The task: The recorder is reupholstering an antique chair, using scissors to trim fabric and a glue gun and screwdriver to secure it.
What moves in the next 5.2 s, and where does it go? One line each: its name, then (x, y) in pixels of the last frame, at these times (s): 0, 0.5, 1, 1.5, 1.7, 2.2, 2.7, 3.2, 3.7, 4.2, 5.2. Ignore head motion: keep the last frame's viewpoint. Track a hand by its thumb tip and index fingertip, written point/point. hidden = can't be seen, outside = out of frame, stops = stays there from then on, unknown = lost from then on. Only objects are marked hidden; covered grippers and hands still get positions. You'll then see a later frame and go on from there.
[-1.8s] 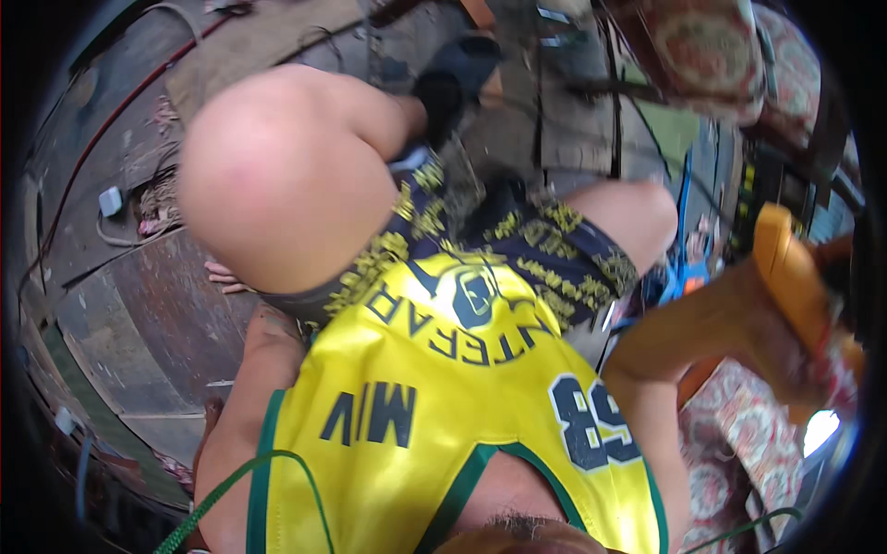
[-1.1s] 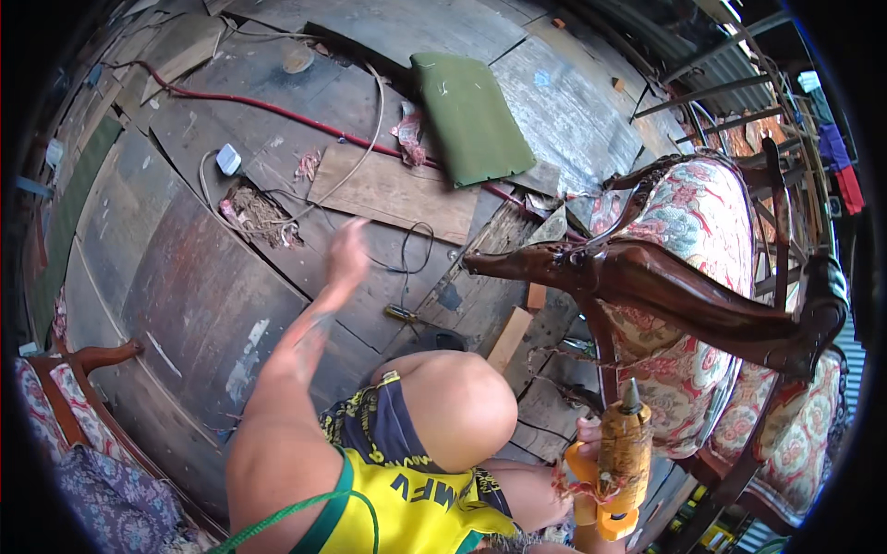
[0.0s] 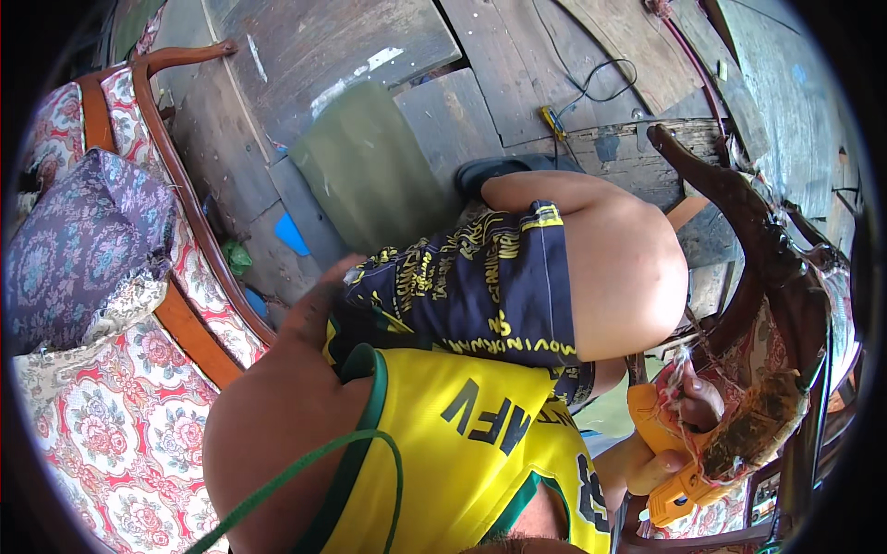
orange hot glue gun: (714, 450) (728, 416) (744, 391) (740, 363) (741, 343) (748, 303) (724, 369) (724, 379) (682, 407) (628, 356) (611, 362)
folded green cushion mat: (371, 166) (379, 179) (416, 169) (406, 167) (419, 181) (424, 157) hidden hidden hidden hidden hidden
floral fabric trim cord: hidden hidden hidden hidden hidden hidden hidden hidden hidden (738, 382) (770, 391)
left hand: (378, 253)/(384, 247) (354, 189)/(352, 181) (392, 168)/(388, 131) (379, 179)/(360, 161) (419, 187)/(415, 155) (430, 146)/(472, 111) (424, 115)/(469, 94) (478, 123)/(530, 119) (497, 120)/(532, 128) (425, 86)/(442, 86) (752, 362)/(761, 338)
right hand: (670, 422)/(689, 391) (674, 402)/(700, 368) (679, 390)/(714, 348) (696, 378)/(712, 329) (699, 359)/(719, 310) (701, 314)/(732, 283) (686, 316)/(727, 315) (672, 359)/(711, 362) (626, 380)/(700, 397) (575, 332)/(641, 352) (566, 329)/(611, 336)

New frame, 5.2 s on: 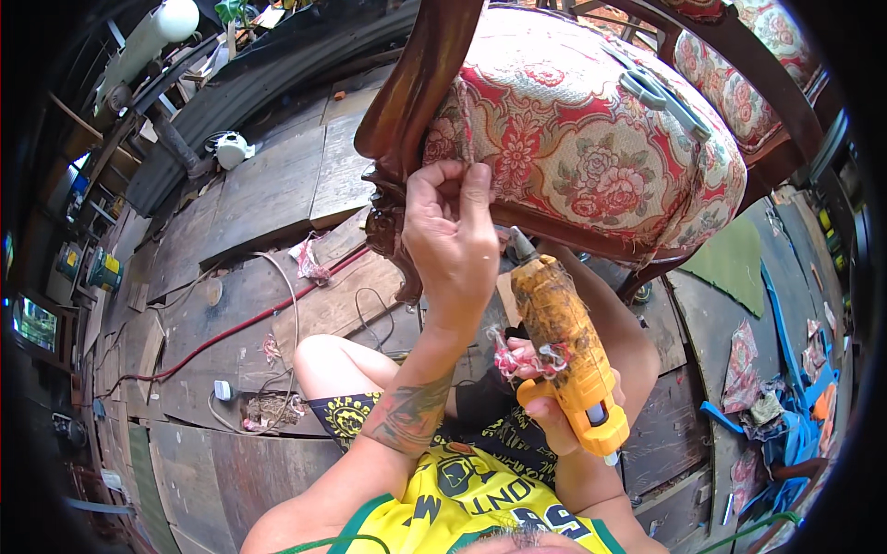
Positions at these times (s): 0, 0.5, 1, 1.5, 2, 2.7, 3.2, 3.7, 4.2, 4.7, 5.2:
orange hot glue gun: (568, 346) (560, 317) (541, 268) (512, 246) (510, 230) (490, 219) (491, 219) (489, 219) (487, 218) (490, 221) (493, 226)
floral fabric trim cord: (467, 138) (465, 156) (498, 141) stops
left hand: (485, 173)/(470, 174) (488, 192)/(443, 142) (496, 234)/(499, 185) (500, 236)/(494, 215) (445, 203)/(471, 184) (430, 199)/(475, 178) stops
right hand: (514, 413)/(537, 353) (504, 365)/(535, 309) (484, 312)/(510, 283) (466, 286)/(518, 216) (474, 265)/(501, 219) (470, 253)/(505, 202) (472, 254)/(502, 207) (470, 256)/(495, 213) (470, 256)/(495, 213) (473, 259)/(497, 217) (466, 268)/(501, 213)

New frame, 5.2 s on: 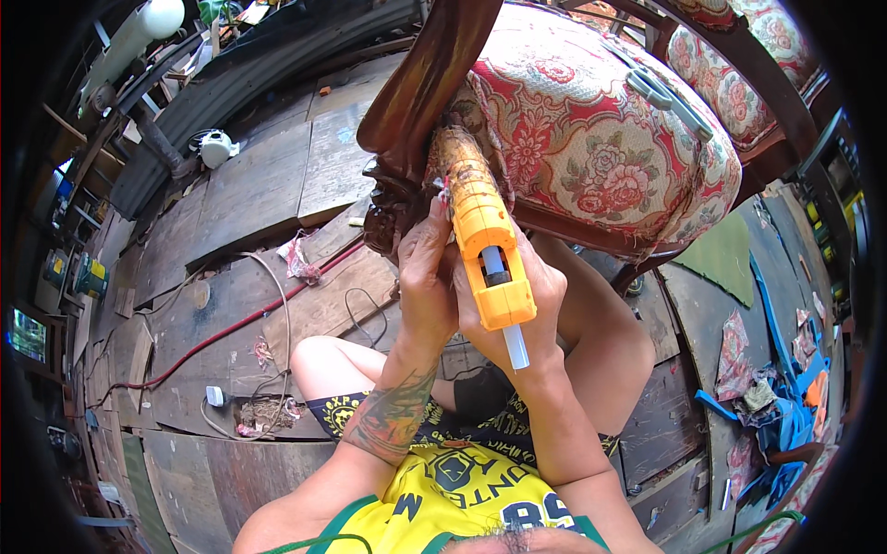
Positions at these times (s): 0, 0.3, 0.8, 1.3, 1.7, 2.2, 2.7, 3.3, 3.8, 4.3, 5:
orange hot glue gun: (482, 224) (475, 225) (458, 227) (441, 230) (439, 232) (439, 240) (420, 244) (448, 387) (450, 291) (480, 315) (480, 315)
floral fabric trim cord: (496, 138) (496, 138) (496, 138) (496, 138) (496, 138) (496, 138) (496, 138) (496, 138) (496, 138) (496, 138) (514, 142)
left hand: (422, 208)/(459, 180) (425, 211)/(458, 180) (435, 219)/(458, 189) (433, 220)/(461, 193) (424, 221)/(463, 194) (419, 220)/(472, 198) (407, 237)/(471, 215) (416, 417)/(468, 337) (425, 368)/(434, 352) (419, 276)/(420, 272) (513, 170)/(501, 171)
right hand: (455, 267)/(490, 210) (459, 262)/(477, 226) (462, 263)/(479, 235) (461, 267)/(476, 245) (463, 269)/(477, 246) (459, 273)/(475, 250) (445, 316)/(484, 228) (481, 373)/(497, 331) (469, 299)/(493, 257) (467, 282)/(485, 268) (540, 103)/(522, 86)

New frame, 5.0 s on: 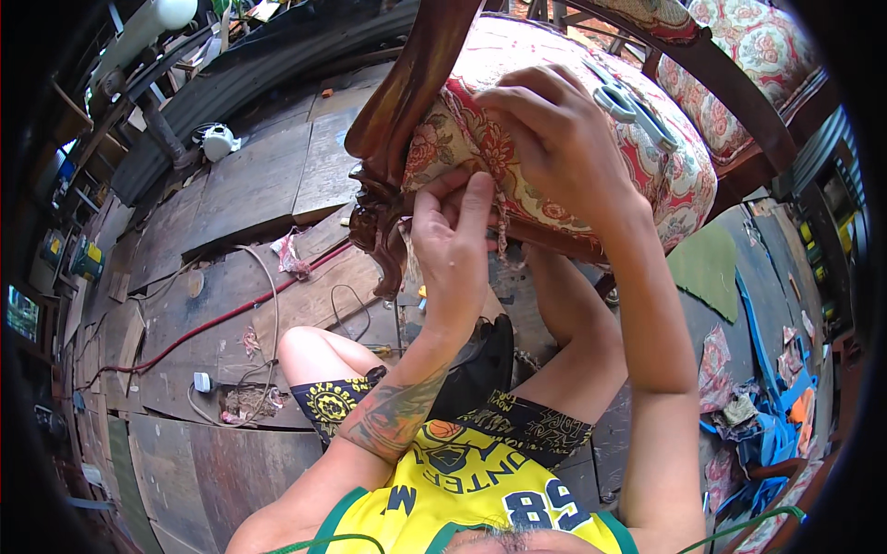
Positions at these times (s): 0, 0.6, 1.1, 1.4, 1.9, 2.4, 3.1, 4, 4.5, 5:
floral fabric trim cord: (475, 152) (441, 152) (433, 147) (436, 142) (440, 141) (435, 142) (437, 140) (416, 131) (413, 134) (402, 265)
left hand: (482, 178)/(474, 178) (457, 171)/(433, 156) (436, 168)/(422, 162) (436, 164)/(424, 166) (445, 166)/(428, 154) (432, 161)/(415, 155) (436, 163)/(422, 167) (396, 150)/(387, 157) (393, 152)/(382, 159) (399, 139)/(396, 152)
right hand: (507, 118)/(490, 102) (486, 109)/(455, 93) (487, 107)/(455, 92) (474, 139)/(449, 120) (468, 162)/(443, 137) (476, 122)/(457, 99) (471, 116)/(460, 98) (481, 130)/(456, 104) (479, 131)/(453, 107) (510, 273)/(507, 265)

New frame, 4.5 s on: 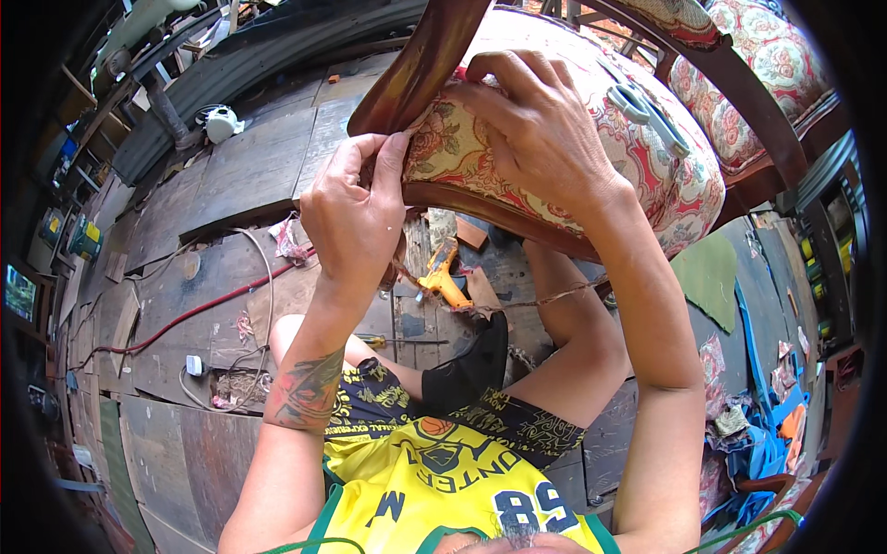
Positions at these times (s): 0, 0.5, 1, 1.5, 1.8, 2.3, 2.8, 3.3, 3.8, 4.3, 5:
floral fabric trim cord: (419, 122) (400, 258) (419, 197) (441, 130) (435, 125) (426, 114) (421, 117) (414, 117) (409, 125) (409, 130) (412, 132)
yellow-handled screwdriver: (389, 341) (389, 341) (406, 336) (424, 331) (602, 291) (627, 119) (618, 117) (615, 114) (609, 116) (606, 117) (601, 122)
left hand: (397, 139)/(385, 146) (404, 126)/(400, 139) (418, 143)/(407, 146) (444, 161)/(426, 164) (434, 159)/(421, 160) (413, 149)/(403, 150) (404, 149)/(393, 151) (393, 142)/(385, 145) (390, 149)/(382, 151) (395, 159)/(391, 160) (397, 164)/(394, 162)
right hand: (488, 122)/(462, 96) (510, 269)/(508, 261) (387, 337)/(388, 336) (436, 350)/(434, 339) (647, 285)/(578, 270) (566, 91)/(558, 82) (553, 96)/(544, 87) (540, 97)/(536, 83) (535, 100)/(530, 85) (529, 105)/(525, 90) (527, 107)/(524, 97)

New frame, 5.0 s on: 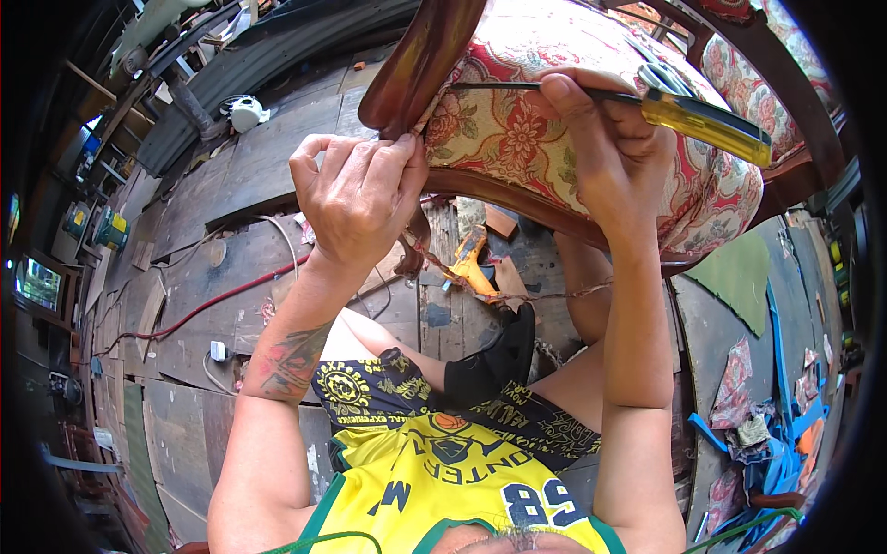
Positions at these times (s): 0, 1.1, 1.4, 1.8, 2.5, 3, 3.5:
left hand: (414, 149)/(409, 147) (416, 150)/(410, 151) (419, 150)/(412, 150) (418, 145)/(408, 148) (420, 150)/(411, 149) (427, 152)/(418, 143) (421, 156)/(432, 127)
right hand: (550, 86)/(546, 74) (548, 88)/(545, 71) (561, 91)/(560, 73) (546, 100)/(542, 86) (529, 105)/(522, 88) (532, 101)/(529, 86) (533, 102)/(529, 85)

